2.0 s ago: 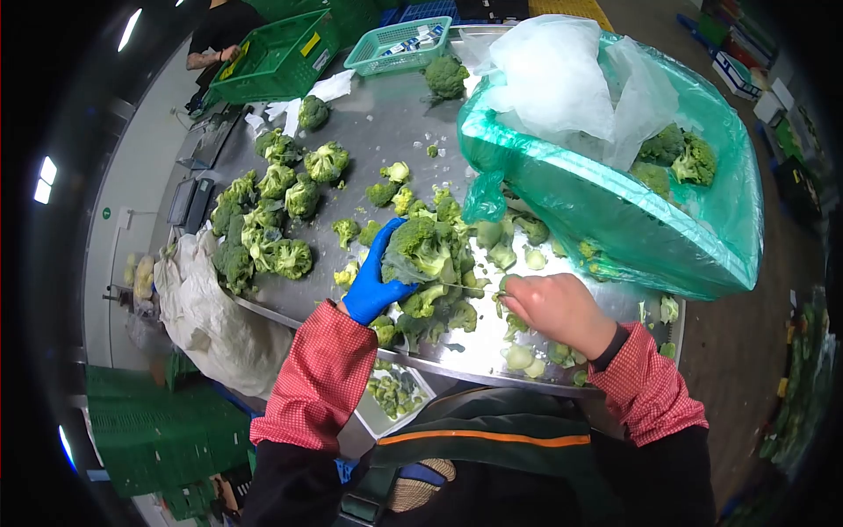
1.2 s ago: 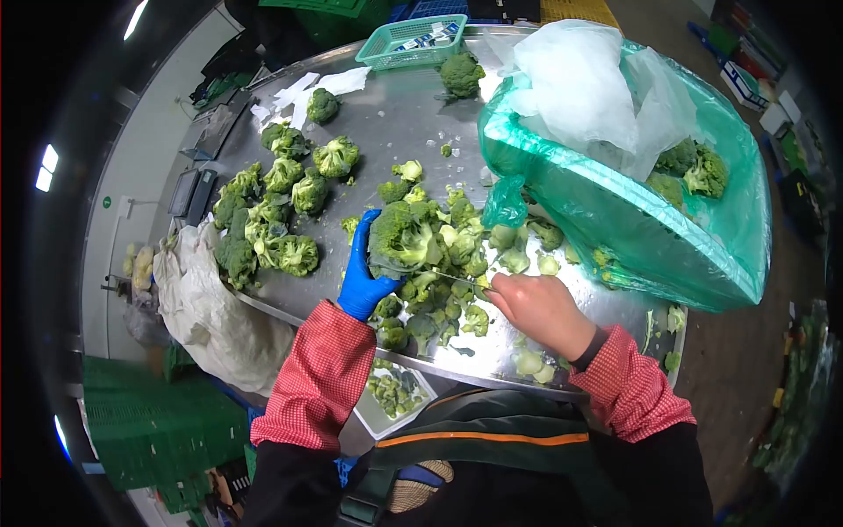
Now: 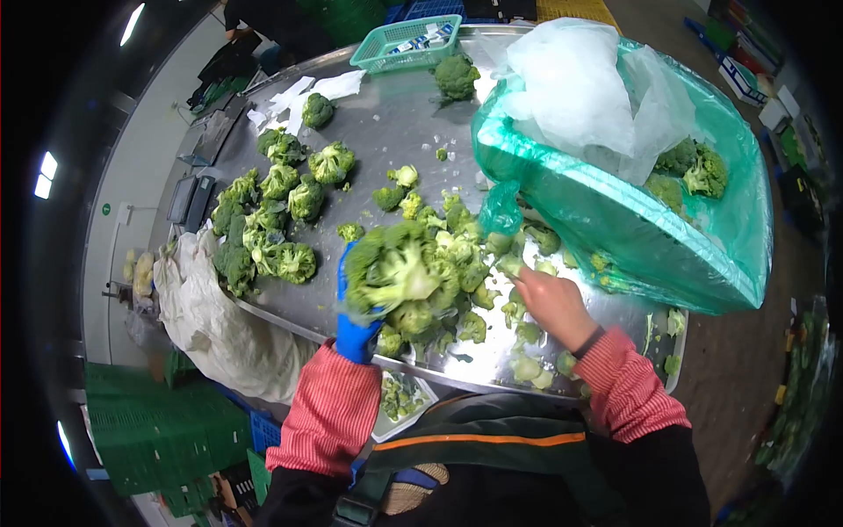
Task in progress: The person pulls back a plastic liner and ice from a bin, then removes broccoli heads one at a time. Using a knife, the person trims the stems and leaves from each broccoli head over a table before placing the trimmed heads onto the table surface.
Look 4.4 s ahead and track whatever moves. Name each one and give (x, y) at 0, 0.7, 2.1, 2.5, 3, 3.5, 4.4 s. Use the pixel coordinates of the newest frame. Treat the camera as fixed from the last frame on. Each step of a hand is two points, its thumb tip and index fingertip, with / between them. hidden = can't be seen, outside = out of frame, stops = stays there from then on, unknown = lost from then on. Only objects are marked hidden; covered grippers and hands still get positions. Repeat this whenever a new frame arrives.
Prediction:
curved knife: (507, 270) (468, 217) (458, 289) (515, 312) (631, 326) (666, 320) (673, 330)
broccoli head: (391, 270) (370, 274) (333, 257) (334, 213) stops
broccoli head: (705, 171) (705, 171) (705, 171) (705, 171) (716, 177) (704, 168) (714, 141)
left hand: (344, 281)/(362, 245) (354, 298)/(356, 271) (307, 281)/(309, 258) (361, 209)/(374, 195) (721, 202)/(733, 178) (719, 206)/(734, 173) (745, 125)/(741, 135)
right hand: (517, 286)/(526, 284) (448, 270)/(466, 239) (469, 307)/(475, 304) (517, 327)/(522, 319) (636, 349)/(637, 347) (671, 340)/(669, 339) (665, 345)/(664, 339)

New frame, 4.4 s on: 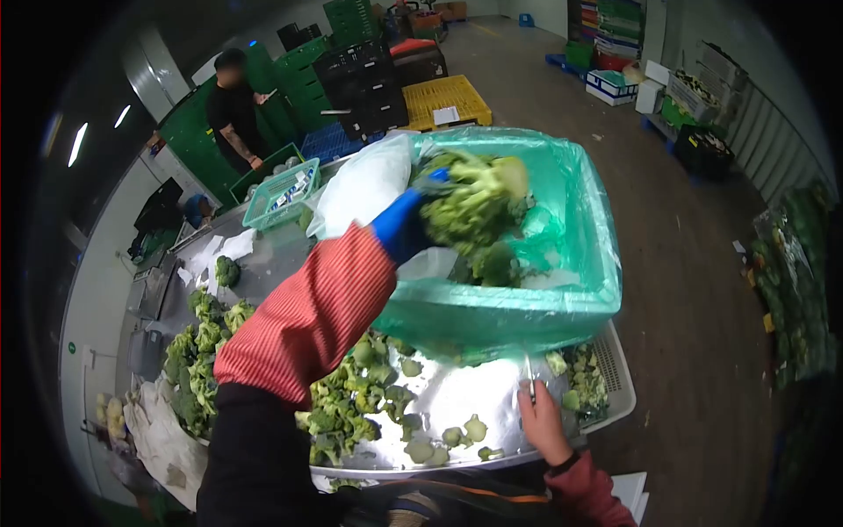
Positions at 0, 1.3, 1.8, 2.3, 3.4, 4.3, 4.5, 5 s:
curved knife: (529, 375) (420, 394) (377, 384) (334, 372) (332, 411) (309, 391) (312, 389) (299, 389)
broccoli head: (470, 200) (343, 368) (310, 365) (332, 387) (285, 410) (289, 414) (289, 408) (267, 403)
left hand: (449, 180)/(476, 182) (327, 387)/(316, 359) (305, 383)/(281, 350) (325, 403)/(314, 371) (275, 437)/(258, 389) (279, 443)/(264, 393) (277, 431)/(263, 391) (237, 400)/(256, 385)
right hand: (524, 393)/(525, 387) (421, 399)/(430, 394) (421, 398)/(439, 393) (331, 383)/(341, 376) (341, 418)/(345, 412) (307, 419)/(316, 408) (311, 420)/(317, 412) (299, 414)/(304, 410)

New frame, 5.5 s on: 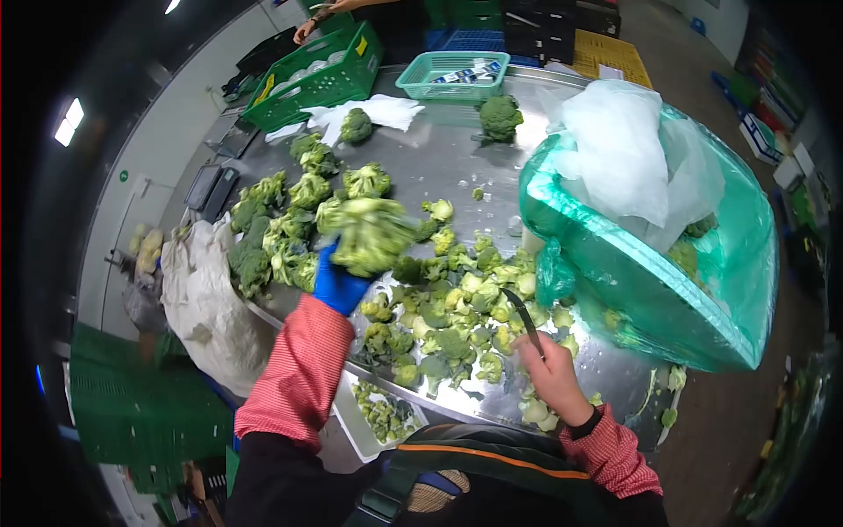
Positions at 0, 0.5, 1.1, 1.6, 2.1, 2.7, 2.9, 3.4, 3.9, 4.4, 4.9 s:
curved knife: (524, 319) (489, 311) (500, 286) (531, 323) (542, 321) (493, 304) (498, 351) (494, 343) (546, 359) (590, 371) (659, 372)
broccoli head: (369, 235) (433, 282) (440, 283) (461, 325) (454, 342) (441, 333) (426, 323) (440, 344) (338, 257) (306, 230) (306, 230)
left hand: (329, 235)/(356, 224) (397, 266)/(434, 264) (413, 307)/(431, 275) (421, 319)/(449, 310) (417, 336)/(437, 313) (413, 340)/(427, 320) (401, 332)/(411, 317) (398, 331)/(428, 319) (304, 252)/(332, 248) (649, 174)/(648, 165) (669, 280)/(690, 271)
right hand: (522, 348)/(519, 347) (506, 333)/(522, 334) (497, 316)/(486, 319) (526, 349)/(534, 328) (549, 340)/(554, 336) (494, 331)/(498, 317) (504, 362)/(513, 356) (517, 347)/(523, 344) (518, 359)/(524, 355) (593, 381)/(598, 378) (662, 389)/(665, 388)

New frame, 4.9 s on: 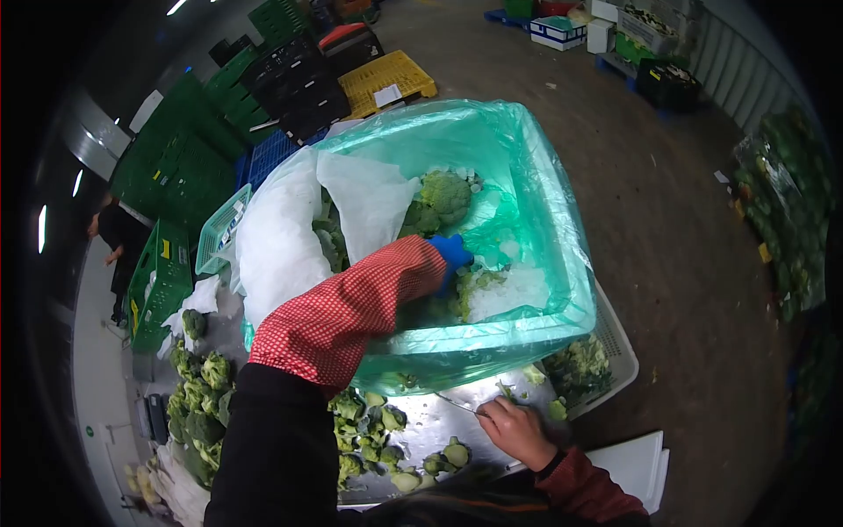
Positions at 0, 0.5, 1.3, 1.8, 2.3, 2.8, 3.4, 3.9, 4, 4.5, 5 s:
curved knife: (464, 407) (434, 419) (327, 455) (406, 415) (339, 447) (306, 436) (303, 440) (303, 468) (312, 465) (331, 461) (299, 433)
broccoli head: (454, 274) (434, 222) (341, 450) (304, 425) (316, 418) (319, 454) (322, 447) (311, 436) (316, 436) (323, 433) (302, 430)
left hand: (439, 298)/(469, 261) (422, 260)/(430, 205) (297, 452)/(329, 448) (278, 457)/(264, 418) (289, 454)/(271, 410) (288, 494)/(269, 441) (287, 494)/(263, 447) (288, 474)/(254, 443) (295, 474)/(257, 443) (303, 471)/(263, 445) (253, 453)/(251, 436)
right hand: (481, 419)/(485, 415) (456, 432)/(460, 429) (361, 469)/(355, 468) (420, 440)/(426, 434) (342, 465)/(354, 455) (312, 468)/(319, 450) (305, 456)/(313, 464) (329, 475)/(331, 475) (340, 470)/(341, 471) (345, 484)/(353, 486) (308, 470)/(300, 450)

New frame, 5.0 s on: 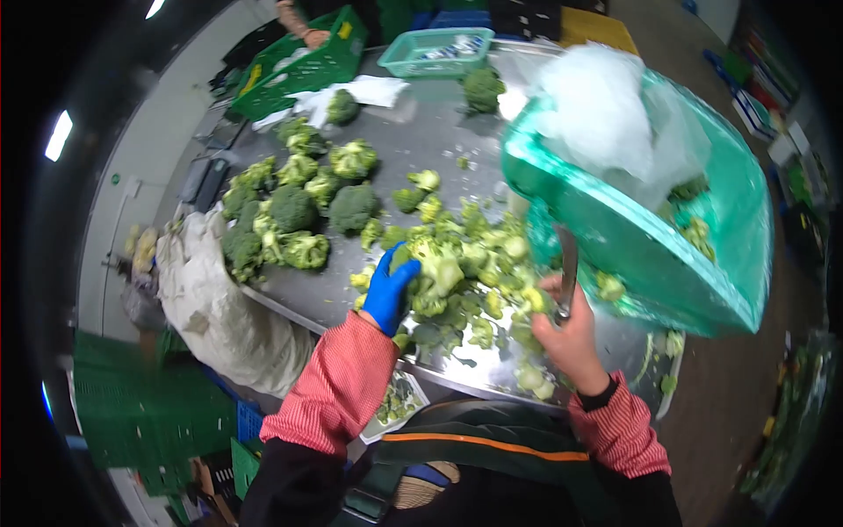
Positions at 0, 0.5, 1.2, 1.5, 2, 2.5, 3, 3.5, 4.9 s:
curved knife: (568, 270) (512, 306) (665, 345) (675, 337) (703, 259) (653, 293) (596, 324) (625, 310) (528, 289)
broccoli head: (428, 270) (392, 197) (351, 112) stops
broccoli head: (695, 238) (695, 238) (691, 252) (720, 194) (649, 276) (559, 315) (554, 323) (517, 282) (283, 174)
left hand: (414, 263)/(411, 243) (304, 152)/(317, 154) (691, 246)/(698, 229) (716, 185)/(729, 172) (658, 260)/(656, 230) (543, 296)/(576, 329) (563, 323)/(567, 324) (529, 306)/(527, 284) (265, 171)/(281, 169)
right hand: (537, 316)/(545, 288) (510, 332)/(516, 312) (661, 360)/(661, 358) (669, 356)/(667, 352) (704, 304)/(667, 289) (569, 365)/(589, 335) (616, 350)/(625, 349) (635, 324)/(636, 312) (523, 326)/(520, 324)

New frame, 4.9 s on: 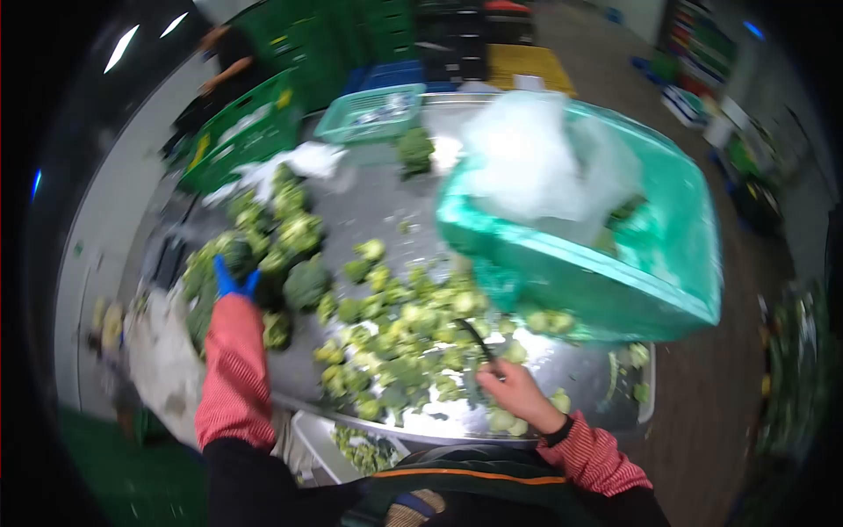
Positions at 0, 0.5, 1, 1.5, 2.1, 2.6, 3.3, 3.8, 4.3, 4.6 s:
curved knife: (479, 343) (596, 341) (653, 353) (659, 350) (599, 319) (574, 349) (579, 346) (539, 359) (527, 370) (538, 372)
broccoli head: (237, 254) (266, 219) stops
broccoli head: (624, 211) (624, 211) (632, 187) (660, 193) (544, 345) (530, 357) (501, 341) (481, 338) (474, 367) (452, 350)
left hand: (220, 255)/(235, 251) (655, 232)/(662, 208) (638, 209)/(646, 195) (649, 167)/(651, 178) (536, 342)/(545, 333) (532, 365)/(530, 345) (495, 366)/(492, 308) (485, 367)/(473, 308) (471, 389)/(460, 337) (458, 362)/(435, 325)
right hand: (481, 377)/(479, 375) (595, 359)/(593, 359) (647, 365)/(643, 365) (646, 366)/(645, 362) (583, 352)/(579, 333) (584, 358)/(589, 351) (578, 385)/(574, 378) (569, 365)/(577, 365) (548, 367)/(555, 367) (551, 380)/(556, 374)

